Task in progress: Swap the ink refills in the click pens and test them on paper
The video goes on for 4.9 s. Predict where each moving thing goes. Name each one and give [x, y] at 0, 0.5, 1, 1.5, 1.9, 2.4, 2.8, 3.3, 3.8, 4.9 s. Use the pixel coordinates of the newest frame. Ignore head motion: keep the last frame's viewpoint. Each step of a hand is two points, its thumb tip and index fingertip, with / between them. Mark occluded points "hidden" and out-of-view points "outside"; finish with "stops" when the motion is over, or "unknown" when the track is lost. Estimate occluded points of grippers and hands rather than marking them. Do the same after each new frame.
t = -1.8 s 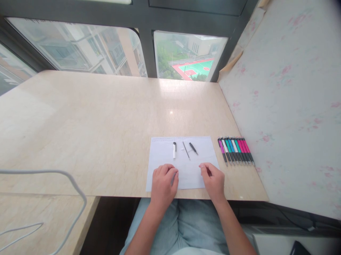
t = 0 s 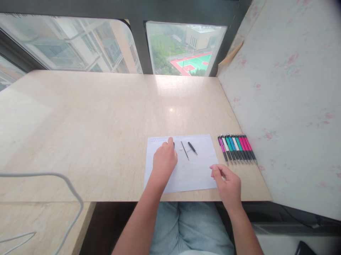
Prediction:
white pen barrel with black clip: [174, 145] [163, 151] [160, 153] [162, 155] [165, 157] [166, 157] [171, 159] [175, 160] stops
small white click mechanism piece: [181, 149] [181, 149] [180, 147] [175, 158] [175, 160] [175, 160] hidden hidden hidden hidden
left hand: [172, 152]/[172, 142] [164, 151]/[165, 151] [158, 154]/[159, 152] [161, 155]/[163, 155] [165, 156]/[166, 156] [167, 157]/[168, 156] [171, 159]/[173, 157] [177, 161]/[178, 159] [177, 162]/[180, 161] [178, 162]/[180, 161]
right hand: [214, 168]/[211, 171] [194, 156]/[191, 153] [184, 149]/[182, 150] [181, 159]/[179, 159] [181, 161]/[178, 160] [181, 161]/[178, 161] [183, 163]/[181, 164] [189, 164]/[187, 165] [188, 165]/[186, 168] [187, 167]/[185, 169]

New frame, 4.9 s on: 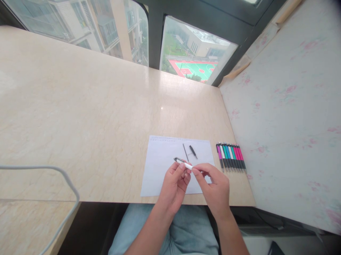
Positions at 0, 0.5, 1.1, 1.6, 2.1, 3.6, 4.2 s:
white pen barrel with black clip: [184, 164] [174, 159] [172, 158] [172, 158] [171, 158] [172, 159] [175, 160]
thin ink refill: [186, 153] [186, 153] [186, 152] [183, 154] [179, 154] [192, 167] [195, 168]
left hand: [185, 165]/[186, 164] [175, 160]/[175, 158] [174, 160]/[173, 156] [173, 159]/[172, 155] [173, 159]/[172, 156] [174, 160]/[173, 157] [177, 161]/[176, 158]
right hand: [195, 170]/[193, 173] [194, 164]/[193, 161] [190, 163]/[188, 158] [190, 163]/[187, 162] [184, 161]/[182, 159] [200, 170]/[197, 172] [199, 171]/[198, 176]

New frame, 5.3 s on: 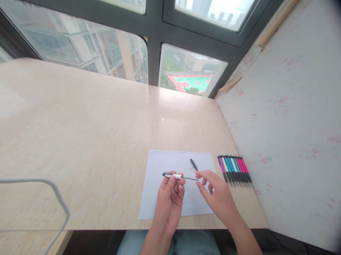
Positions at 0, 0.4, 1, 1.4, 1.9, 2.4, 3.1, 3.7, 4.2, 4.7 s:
thin ink refill: [190, 178] [189, 175] [184, 172] [187, 174] [190, 175] stops
black pen grip with silver tip: [194, 165] [194, 165] [194, 165] [194, 165] [194, 165] [194, 165] [194, 165] [200, 166] [216, 179] [209, 179]
small metal pen spring: [191, 169] [195, 170] [202, 173] [202, 174] [198, 176] [195, 178] hidden hidden hidden hidden
right hand: [199, 182]/[194, 175] [196, 170]/[190, 172] [206, 175]/[205, 173] [206, 176]/[206, 174] [201, 176]/[201, 174] [196, 180]/[196, 177] [196, 180]/[195, 174] [204, 172]/[202, 170] [224, 183]/[223, 179] [217, 183]/[215, 180]

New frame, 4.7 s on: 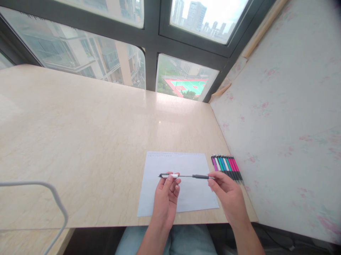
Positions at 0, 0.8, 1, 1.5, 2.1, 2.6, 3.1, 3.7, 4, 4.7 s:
white pen barrel with black clip: [169, 176] [174, 177] [174, 177] [174, 178] [176, 178] [175, 177] [175, 178] [177, 178] stops
black pen grip with silver tip: [202, 176] [194, 178] [194, 179] [193, 181] [196, 183] [194, 181] [194, 182] stops
left hand: [172, 177]/[171, 175] [178, 178]/[176, 175] [178, 178]/[176, 176] [179, 179]/[177, 176] [180, 179]/[178, 177] [179, 179]/[177, 176] [179, 179]/[177, 176] [180, 179]/[179, 176] stops
right hand: [209, 181]/[208, 177] [200, 182]/[200, 179] [200, 182]/[199, 180] [200, 183]/[199, 183] [208, 179]/[199, 188] [201, 183]/[200, 188] [201, 184]/[200, 185] [203, 183]/[203, 193] [201, 183]/[199, 186] [202, 182]/[203, 194]

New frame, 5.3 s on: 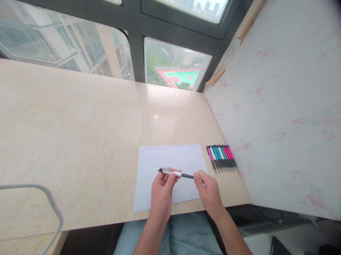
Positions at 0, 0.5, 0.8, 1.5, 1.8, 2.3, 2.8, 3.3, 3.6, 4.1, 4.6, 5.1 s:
white pen barrel with black clip: [170, 172] [175, 171] [180, 173] [223, 165] [227, 164] [228, 166] [228, 166] [216, 165] [216, 164] [213, 167] [200, 157] [184, 150]
black pen grip with silver tip: [189, 176] [186, 192] [184, 196] [203, 175] [206, 175] [207, 175] [207, 175] [194, 172] [194, 172] [197, 174] [183, 153] [173, 149]
left hand: [175, 172]/[174, 170] [178, 176]/[180, 172] [182, 176]/[186, 176] [170, 172]/[176, 174] [172, 172]/[176, 174] [174, 173]/[177, 175] [175, 175]/[179, 177] [175, 176]/[179, 177] [175, 176]/[179, 177] [173, 176]/[177, 177] [170, 178]/[171, 172] [168, 179]/[170, 172]
right hand: [196, 175]/[197, 187] [189, 189]/[189, 206] [189, 170]/[183, 164] [230, 158]/[227, 170] [235, 158]/[230, 170] [236, 161]/[232, 172] [237, 160]/[233, 172] [223, 158]/[218, 170] [226, 156]/[217, 169] [215, 156]/[210, 150] [184, 147]/[179, 151] [169, 144]/[172, 152]

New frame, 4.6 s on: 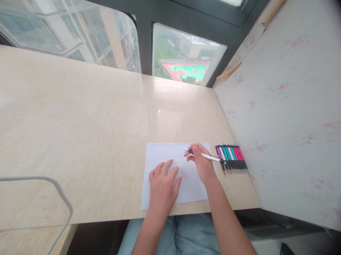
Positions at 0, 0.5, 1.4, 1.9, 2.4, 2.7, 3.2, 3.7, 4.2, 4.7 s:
white pen barrel with black clip: [213, 158] [193, 149] [192, 149] [194, 148] [193, 148] [192, 149] [194, 149] [194, 149] [192, 149] [206, 146]
black pen grip with silver tip: [193, 152] [182, 147] [182, 147] [183, 146] [182, 145] [182, 146] [183, 146] [183, 146] [183, 146] [190, 145]
right hand: [194, 146]/[189, 150] [177, 142]/[180, 150] [177, 142]/[180, 151] [178, 141]/[182, 151] [178, 141]/[181, 150] [178, 141]/[181, 151] [179, 141]/[182, 151] [180, 141]/[182, 151] [180, 141]/[182, 151] [191, 137]/[188, 143]

